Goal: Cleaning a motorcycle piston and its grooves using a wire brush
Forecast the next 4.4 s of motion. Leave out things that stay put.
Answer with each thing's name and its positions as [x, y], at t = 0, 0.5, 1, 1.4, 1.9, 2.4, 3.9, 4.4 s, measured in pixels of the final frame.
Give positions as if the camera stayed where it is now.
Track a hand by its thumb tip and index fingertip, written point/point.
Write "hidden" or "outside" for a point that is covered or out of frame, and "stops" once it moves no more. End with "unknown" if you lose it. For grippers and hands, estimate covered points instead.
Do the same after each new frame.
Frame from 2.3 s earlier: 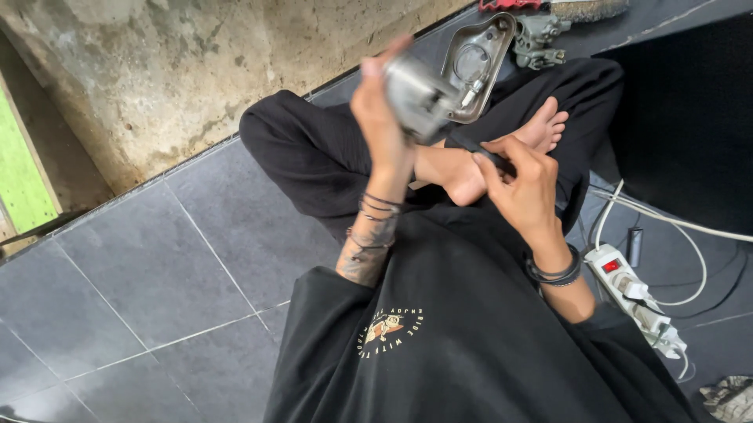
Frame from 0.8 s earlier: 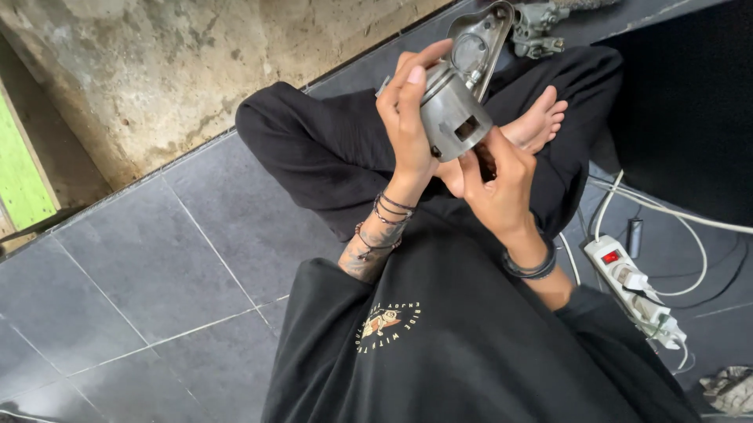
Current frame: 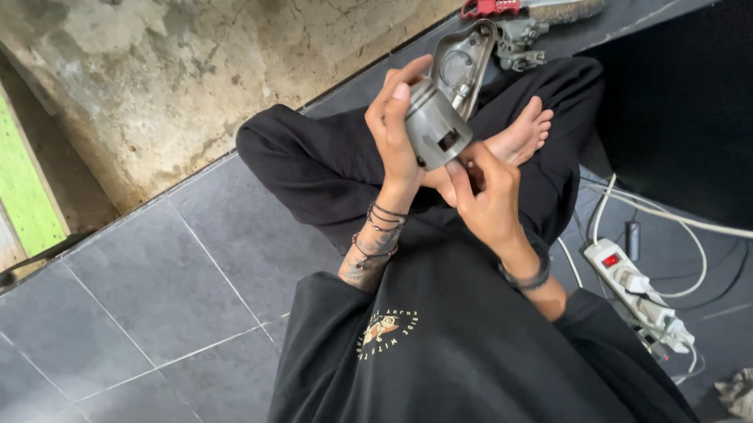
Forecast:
silver piston: [434, 125] [440, 124] [430, 117] [427, 117] [413, 127] [413, 116] [244, 169] [246, 170]
small black wire brush: [473, 176] [473, 178] [454, 171] [461, 165] [444, 191] [491, 164] [373, 94] [383, 102]
left hand: [401, 87]/[427, 64] [405, 87]/[434, 61] [396, 82]/[424, 54] [389, 82]/[414, 52] [366, 92]/[402, 58] [380, 93]/[410, 63] [217, 171]/[244, 149] [219, 169]/[242, 147]
right hand: [454, 165]/[459, 168] [456, 170]/[456, 172] [456, 175]/[453, 169] [460, 177]/[456, 163] [455, 197]/[455, 194] [503, 179]/[498, 165] [374, 111]/[383, 99] [385, 118]/[393, 105]

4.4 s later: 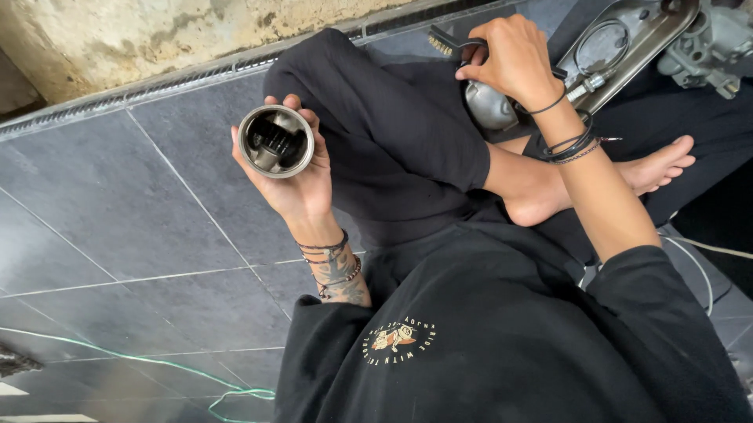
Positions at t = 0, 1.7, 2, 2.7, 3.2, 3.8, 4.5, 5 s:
silver piston: [277, 141] [290, 129] [298, 132] [345, 127] [559, 198] [641, 357] [614, 339] [635, 362]
small black wire brush: [465, 48] hidden hidden hidden [630, 191] [676, 313] [659, 316] [637, 308]
left hand: [236, 133]/[273, 102] [250, 125]/[293, 99] [254, 128]/[302, 106] [297, 113]/[341, 103] [555, 222]/[537, 124] [639, 372]/[635, 286] [619, 366]/[608, 276] [636, 374]/[632, 287]

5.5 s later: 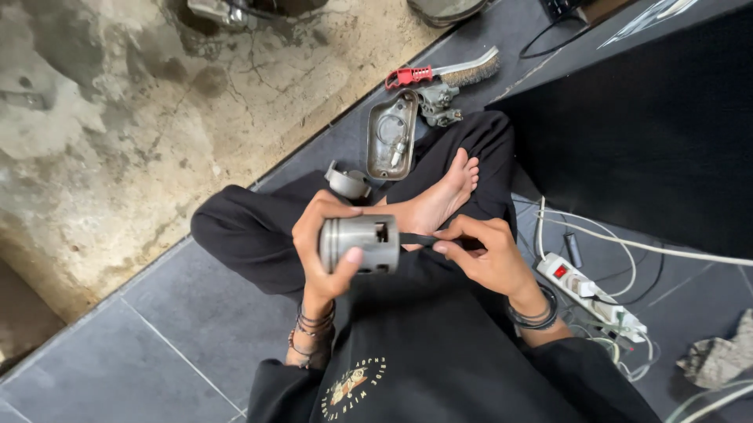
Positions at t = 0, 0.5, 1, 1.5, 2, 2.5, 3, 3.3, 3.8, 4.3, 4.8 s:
silver piston: [360, 244] [361, 262] [380, 271] [290, 215] [341, 195] [341, 141] [340, 148] stops
small black wire brush: [426, 241] [418, 252] [447, 253] [482, 150] [457, 122] [438, 101] [470, 100] [471, 99] [461, 104] [464, 99] [445, 104]
spark plug: [398, 154] [398, 154] [398, 154] [398, 154] [398, 154] [398, 154] [398, 154] [406, 146] [421, 131] [436, 116] [427, 123]
left hand: [366, 255]/[364, 212] [354, 267]/[359, 221] [374, 275]/[376, 234] [267, 224]/[278, 194] [320, 211]/[320, 184] [356, 151]/[336, 125] [361, 156]/[340, 123] [403, 144]/[394, 135] [407, 124]/[395, 129] [419, 120]/[416, 116] [392, 145]/[391, 137]
right hand: [433, 243]/[439, 240] [422, 253]/[425, 249] [422, 252]/[430, 251] [484, 164]/[490, 162] [424, 197]/[424, 209] [433, 108]/[434, 112] [461, 107]/[453, 106] [466, 106]/[454, 104] [444, 111]/[442, 107] [446, 111]/[448, 111] [426, 115]/[433, 119]

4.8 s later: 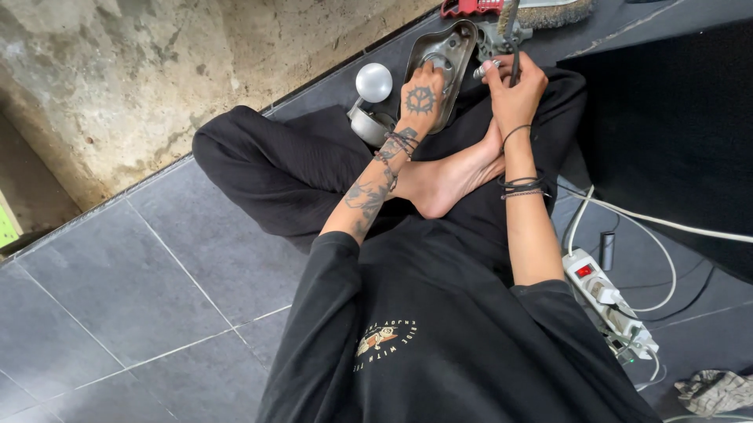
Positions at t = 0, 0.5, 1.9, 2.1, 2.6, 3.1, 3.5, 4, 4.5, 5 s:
small black wire brush: [513, 49] [486, 54] [458, 79] [458, 79] [468, 75] [446, 132] [472, 210] [466, 232] [474, 261] [471, 259]
spark plug: [485, 69] hidden hidden hidden hidden [454, 85] stops
metal piston ring: [438, 67] [437, 72] [429, 103] [428, 102] [422, 122] [401, 156] [384, 222] [334, 274] stops
metal piston ring: hidden hidden hidden hidden [439, 114] [423, 120] stops
left hand: [435, 91]/[436, 80] [433, 82]/[438, 84] [436, 109]/[434, 109] [436, 108]/[433, 110] [432, 118]/[431, 119] [408, 157]/[412, 153] [446, 260]/[426, 175] [421, 299]/[402, 217] [415, 290]/[414, 224] [393, 308]/[416, 208]
right hand: [486, 59]/[494, 65] [473, 73]/[484, 76] [448, 89]/[456, 80] [448, 86]/[456, 79] [475, 74]/[465, 67] [463, 128]/[448, 117] [467, 254]/[472, 184] [458, 293]/[460, 216] [466, 316]/[469, 234] [452, 310]/[471, 230]

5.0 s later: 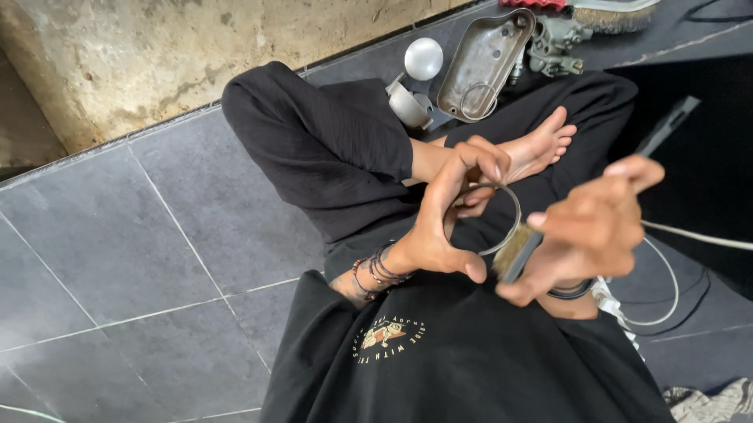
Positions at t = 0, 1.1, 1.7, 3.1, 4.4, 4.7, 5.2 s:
small black wire brush: [532, 242] [549, 192] [557, 202] [507, 218] [437, 213] [447, 214] [463, 219]
metal piston ring: [484, 220] [450, 185] [526, 253] [464, 281] [385, 276] [405, 277] [425, 279]
left hand: [471, 278]/[493, 179] [413, 177]/[483, 157] [496, 306]/[523, 222] [458, 279]/[483, 238] [407, 317]/[387, 224] [419, 325]/[407, 224] [435, 319]/[430, 226]
right hand: [503, 292]/[535, 212] [541, 224]/[545, 169] [495, 222]/[508, 232] [477, 204]/[486, 203] [443, 221]/[456, 213] [451, 223]/[467, 215] [464, 227]/[480, 222]

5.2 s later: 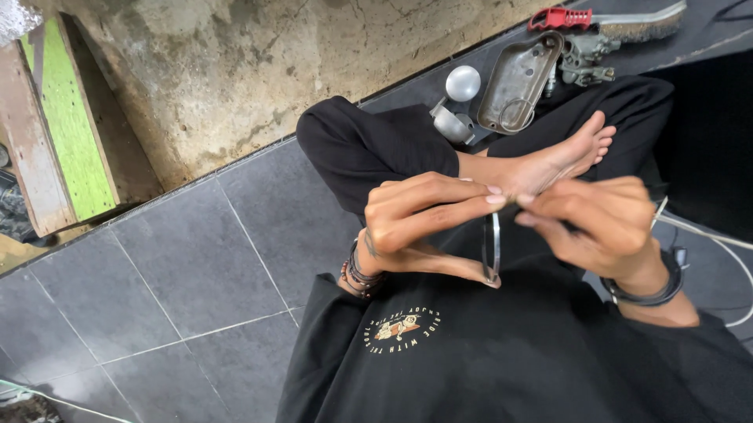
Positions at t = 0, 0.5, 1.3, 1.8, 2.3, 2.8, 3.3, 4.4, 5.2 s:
small black wire brush: [518, 208] [505, 184] [562, 220] [528, 185] [507, 200] [507, 195] [508, 193] [508, 226] [528, 202]
metal piston ring: [493, 244] [488, 273] [504, 245] [493, 233] [463, 224] [470, 235] [474, 236] [466, 251] [497, 246]
left hand: [503, 279]/[495, 201] [497, 298]/[491, 229] [481, 238]/[525, 202] [504, 217]/[530, 173] [483, 276]/[458, 174] [495, 275]/[468, 190] [496, 280]/[467, 189] [469, 264]/[470, 229] [525, 225]/[566, 145]
right hand: [519, 214]/[533, 210] [520, 186]/[529, 181] [525, 205]/[545, 218] [518, 184]/[532, 184] [514, 204]/[528, 193] [509, 200]/[529, 195] [511, 198]/[532, 193] [511, 230]/[533, 223] [526, 204]/[547, 197]

